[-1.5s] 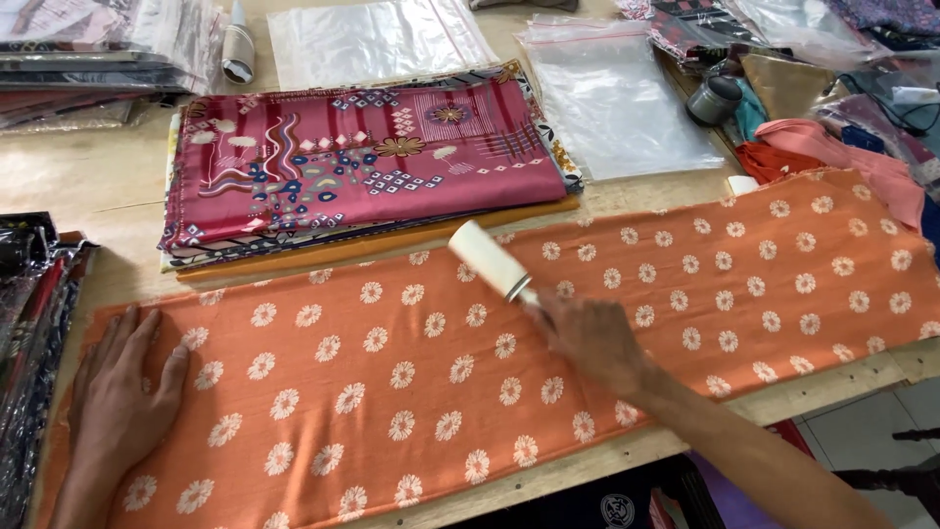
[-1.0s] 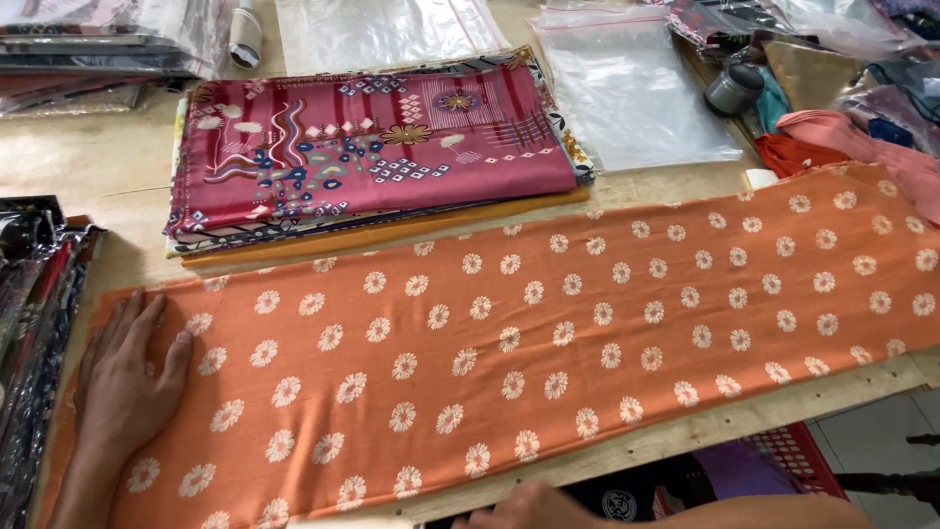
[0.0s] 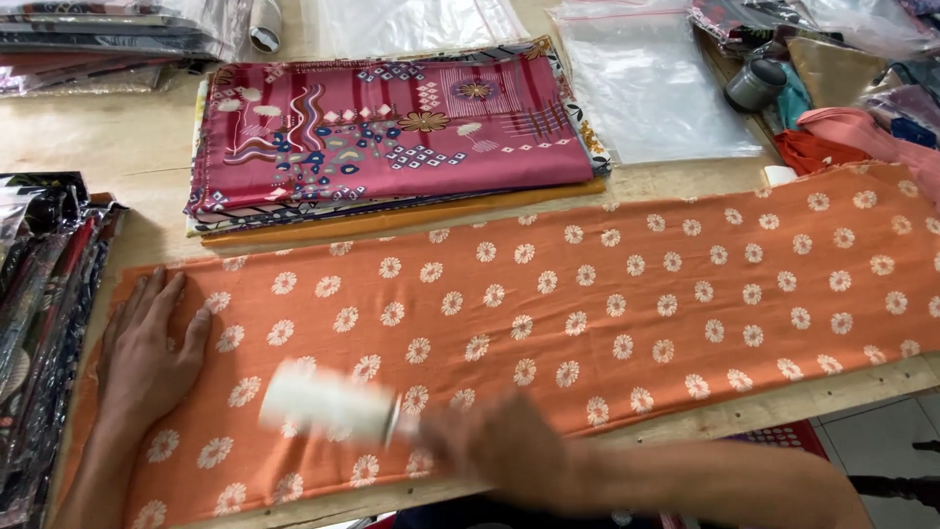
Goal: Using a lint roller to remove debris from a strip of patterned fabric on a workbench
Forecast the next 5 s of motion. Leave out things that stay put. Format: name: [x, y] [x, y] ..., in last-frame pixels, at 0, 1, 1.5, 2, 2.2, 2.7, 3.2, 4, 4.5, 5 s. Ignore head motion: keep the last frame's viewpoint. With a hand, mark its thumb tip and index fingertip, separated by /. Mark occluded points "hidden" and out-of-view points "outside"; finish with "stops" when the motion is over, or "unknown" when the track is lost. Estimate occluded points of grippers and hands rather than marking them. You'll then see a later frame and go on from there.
white lint roller: [341, 410] [387, 282] outside [488, 404] [541, 379] [574, 342] [538, 406] [496, 432] [318, 443] [82, 459]
left hand: [205, 314]/[181, 272] [189, 321]/[176, 274] [172, 317]/[165, 272] [417, 401]/[404, 341] [374, 394]/[360, 331] [184, 430]/[143, 391] [571, 490]/[585, 480] [485, 505]/[466, 520] unknown
right hand: [432, 436]/[452, 442] [437, 332]/[449, 331] outside/[371, 516] [545, 481]/[549, 495] [581, 456]/[583, 476] [603, 421]/[595, 445] [576, 487]/[567, 485] [640, 350]/[632, 292] [636, 350]/[634, 297] [638, 353]/[629, 303]

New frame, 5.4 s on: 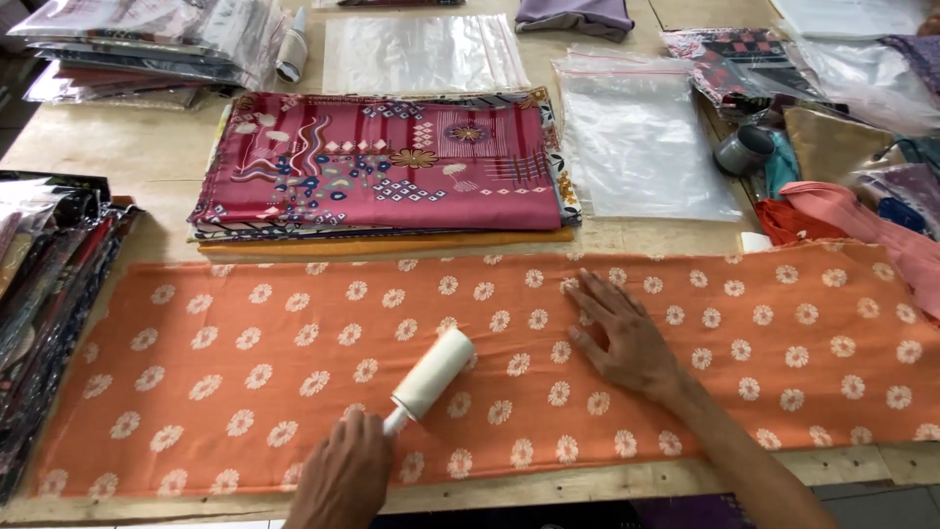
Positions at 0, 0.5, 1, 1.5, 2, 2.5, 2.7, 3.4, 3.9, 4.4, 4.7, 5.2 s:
white lint roller: [429, 379] [303, 310] [115, 290] [366, 357] [148, 286] [360, 341] [377, 353] [136, 295] [291, 339] [104, 313] [317, 381] [119, 338]
left hand: [397, 438]/[376, 446] [281, 370]/[262, 378] [110, 332]/[104, 365] [341, 413]/[318, 425] [144, 339]/[124, 379] [336, 406]/[321, 418] [352, 410]/[332, 423] [136, 356]/[119, 382] [280, 396]/[253, 414] [100, 357]/[93, 397] [295, 453]/[268, 463] [114, 401]/[104, 442]
right hand: [570, 332]/[566, 282] [568, 334]/[565, 281] [564, 315]/[562, 275] [563, 308]/[560, 263] stops

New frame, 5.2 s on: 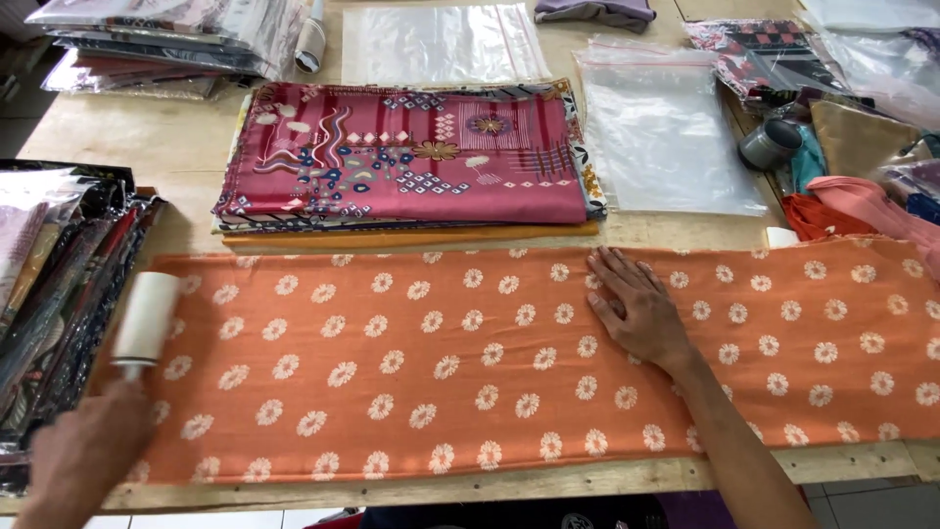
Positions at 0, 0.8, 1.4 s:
white lint roller: [144, 326] [229, 353] [329, 356]
left hand: [141, 388]/[131, 429] [225, 415]/[194, 436] [307, 434]/[290, 428]

